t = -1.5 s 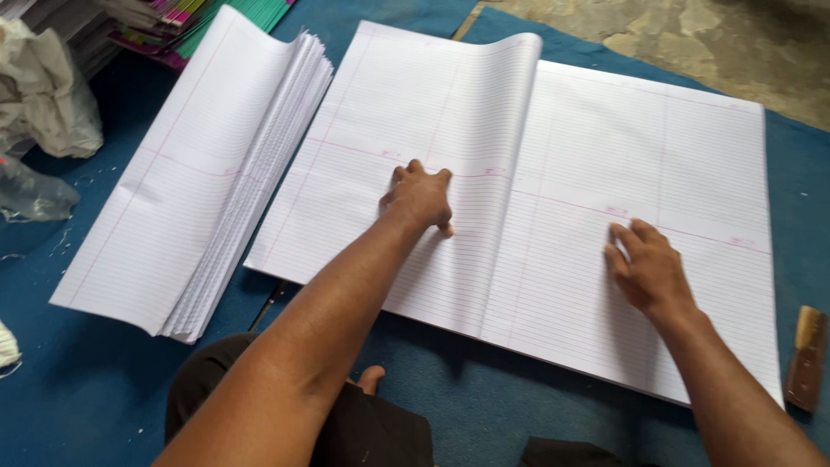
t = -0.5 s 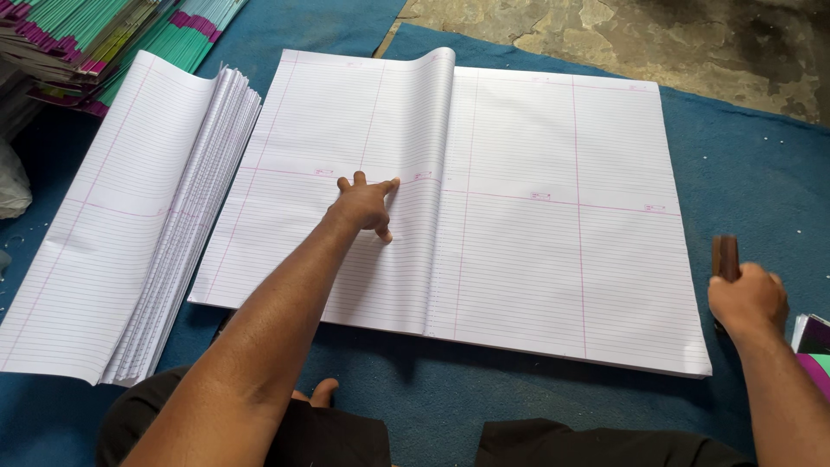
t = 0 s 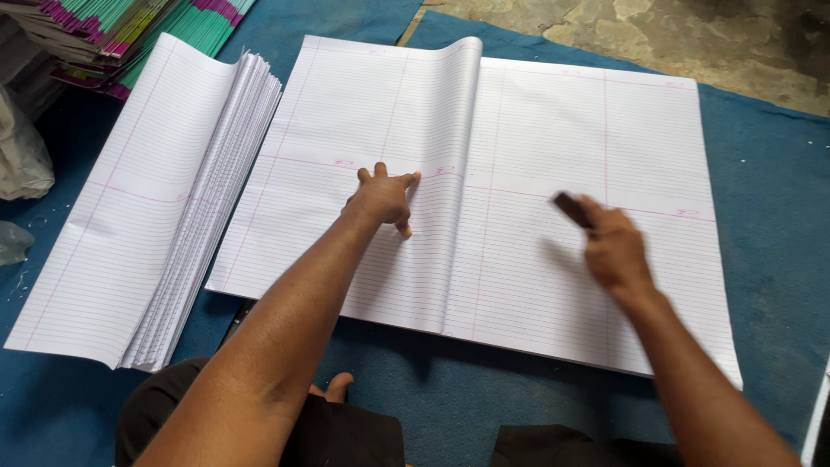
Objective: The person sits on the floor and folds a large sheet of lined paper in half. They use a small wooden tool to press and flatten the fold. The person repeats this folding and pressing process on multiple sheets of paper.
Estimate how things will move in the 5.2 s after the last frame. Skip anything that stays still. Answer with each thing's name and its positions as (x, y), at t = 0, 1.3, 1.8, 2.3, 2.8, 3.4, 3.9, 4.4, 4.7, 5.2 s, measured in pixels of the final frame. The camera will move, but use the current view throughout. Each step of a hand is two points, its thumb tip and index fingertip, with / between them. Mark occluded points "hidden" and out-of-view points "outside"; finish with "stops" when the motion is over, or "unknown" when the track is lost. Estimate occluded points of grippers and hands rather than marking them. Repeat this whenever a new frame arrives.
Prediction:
wooden folding tool: (580, 215) (448, 168) (463, 101) (473, 64) (474, 61) (468, 116) (456, 201) (447, 290) (449, 315) (473, 273)
left hand: (407, 237)/(419, 175) (405, 231)/(418, 173) (405, 235)/(418, 177) (404, 235)/(417, 178) (401, 234)/(416, 179) (404, 235)/(417, 175) (406, 235)/(411, 173) (407, 232)/(402, 175) (407, 229)/(397, 180) (398, 228)/(380, 190)
right hand: (593, 227)/(581, 195) (470, 186)/(451, 165) (481, 124)/(473, 99) (492, 92)/(492, 60) (488, 86)/(493, 58) (485, 139)/(478, 112) (472, 216)/(457, 189) (467, 295)/(440, 278) (473, 319)/(437, 301) (493, 281)/(470, 257)

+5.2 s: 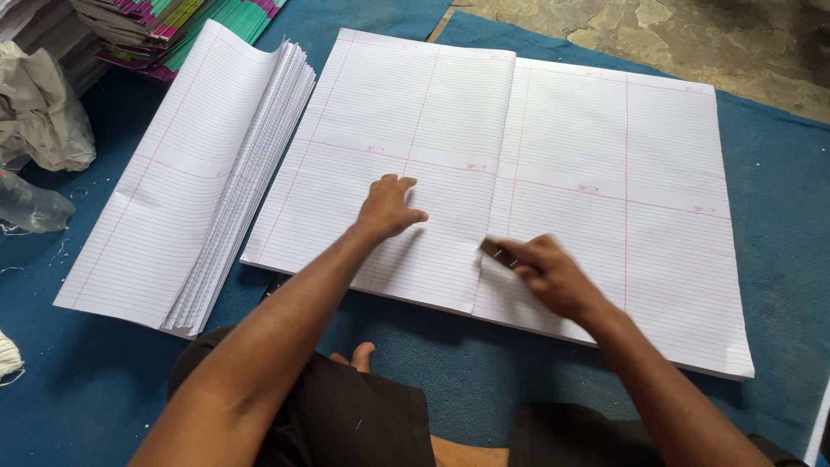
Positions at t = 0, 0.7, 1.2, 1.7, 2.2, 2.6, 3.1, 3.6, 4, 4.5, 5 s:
wooden folding tool: (508, 257) (644, 234) (653, 262) stops
large lined paper sheet: (392, 165) (392, 167) (394, 165) (391, 166) (462, 179) (482, 188) (446, 179) (445, 184) (433, 181) (430, 178) (428, 176)
left hand: (428, 219)/(411, 182) (396, 239)/(384, 212) (400, 231)/(387, 213) (403, 221)/(389, 209) (380, 197)/(362, 194) (372, 184)/(369, 195) (387, 196)/(373, 188) (376, 192)/(374, 190) stops
right hand: (520, 271)/(498, 247) (646, 257)/(653, 238) (501, 200)/(523, 194) (487, 188)/(485, 200) (567, 198)/(564, 207) (580, 195)/(589, 187) (499, 197)/(494, 173) (459, 213)/(488, 168) (428, 207)/(455, 170) (418, 208)/(446, 171) (413, 212)/(443, 171)

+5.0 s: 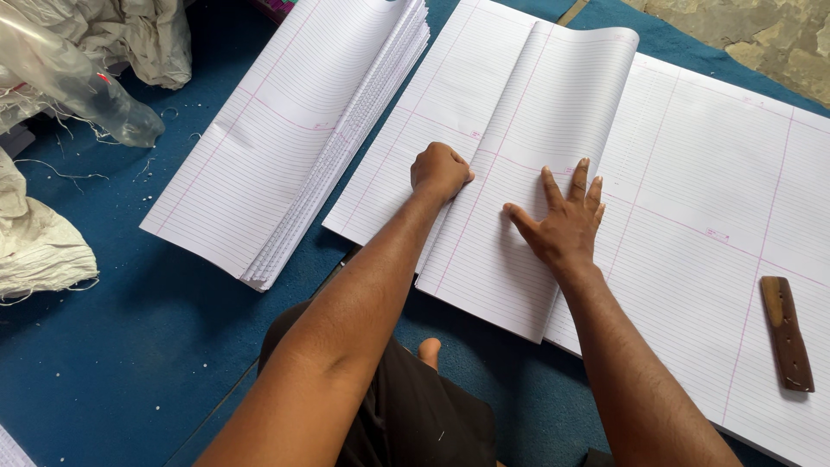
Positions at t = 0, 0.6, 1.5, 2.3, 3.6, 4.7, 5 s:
wooden folding tool: (786, 333) (786, 333) (786, 333) (786, 333) (572, 239) (617, 77) (628, 55)
left hand: (473, 174)/(467, 175) (477, 173)/(468, 177) (497, 182)/(498, 176) (504, 236)/(540, 166) (503, 235)/(541, 164) (494, 230)/(537, 162) (493, 228)/(536, 161)
right hand: (505, 211)/(546, 173) (508, 210)/(551, 174) (510, 211)/(553, 175) (730, 303)/(770, 275) (563, 257)/(553, 227) (614, 106)/(620, 77) (624, 86)/(635, 58)

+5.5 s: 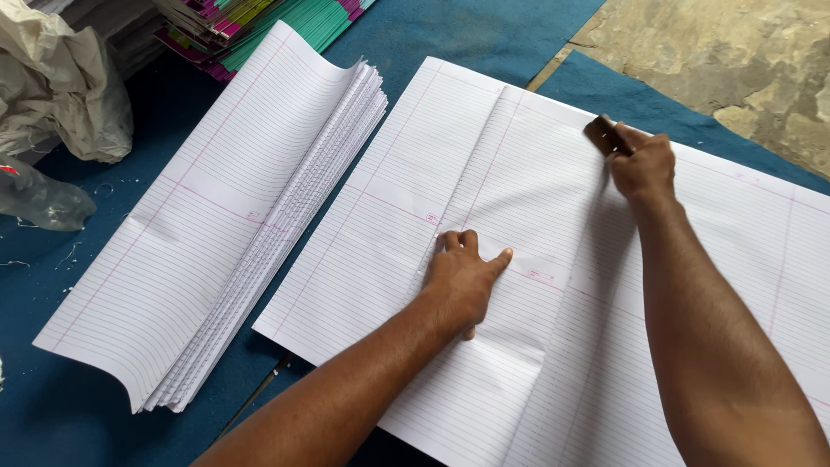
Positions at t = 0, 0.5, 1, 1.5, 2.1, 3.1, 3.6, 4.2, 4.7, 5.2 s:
wooden folding tool: (611, 139) (599, 215) (566, 332) (533, 443) outside outside outside outside stops
large lined paper sheet: (506, 270) (506, 279) (509, 278) (505, 282) (508, 276) (503, 295) (495, 285) (566, 287) (598, 304) (512, 281)
left hand: (456, 338)/(510, 250) (463, 340)/(512, 251) (465, 342)/(478, 258) (469, 332)/(464, 261) (475, 297)/(486, 288) (548, 379)/(529, 312) (521, 350)/(527, 294) (570, 332)/(569, 273) (573, 294)/(586, 243) (455, 287)/(442, 268)
right hand: (611, 157)/(619, 125) (596, 225)/(596, 192) (566, 323)/(556, 287) (539, 430)/(515, 393) outside/(512, 456) outside outside (761, 417)/(775, 392) (648, 348)/(605, 337) (538, 351)/(546, 349)

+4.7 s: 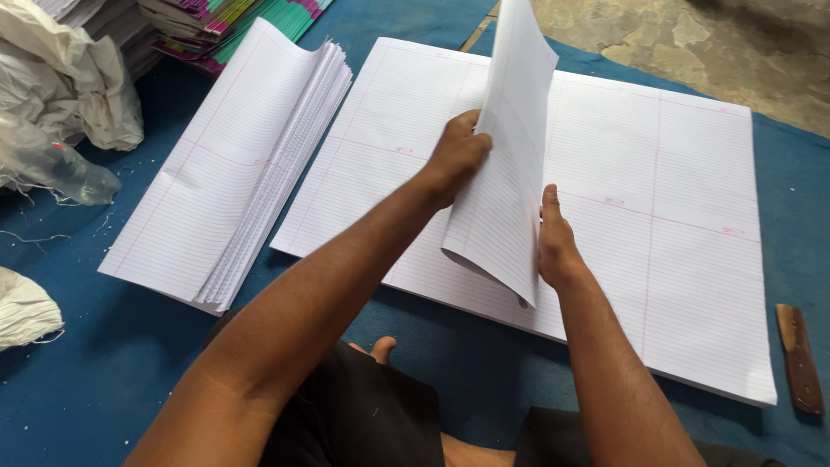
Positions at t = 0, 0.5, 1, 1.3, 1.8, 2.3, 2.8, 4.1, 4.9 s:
large lined paper sheet: (508, 162) (456, 172) (425, 159) (347, 127) (201, 145) (202, 171) (206, 159) stops
left hand: (485, 145)/(492, 122) (418, 189)/(408, 185) (374, 173)/(369, 149) (299, 140)/(289, 117) (165, 168)/(160, 151) (166, 198)/(139, 175) (166, 191)/(155, 169) (423, 315)/(464, 258) (419, 295)/(473, 262)
right hand: (548, 191)/(530, 209) (482, 218)/(492, 227) (434, 207)/(448, 199) (352, 178)/(368, 166) (211, 196)/(239, 182) (207, 228)/(242, 216) (225, 210)/(263, 214) (676, 291)/(713, 292) (728, 298)/(758, 337)

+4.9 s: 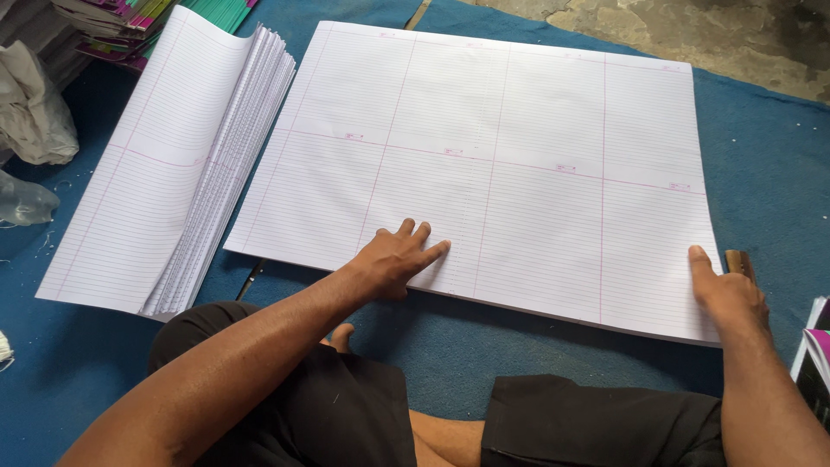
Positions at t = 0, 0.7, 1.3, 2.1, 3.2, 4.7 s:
large lined paper sheet: (490, 166) (491, 162) (493, 163) (494, 165) (502, 159) (516, 154)
left hand: (396, 281)/(446, 242) (401, 289)/(440, 239) (402, 289)/(443, 242) (404, 290)/(443, 245) (478, 270)/(459, 243) (654, 218)/(642, 228)
right hand: (695, 252)/(725, 287) (691, 243)/(730, 275) (705, 248)/(733, 286) (745, 287)/(778, 293) (720, 284)/(725, 293) (725, 302)/(737, 332)

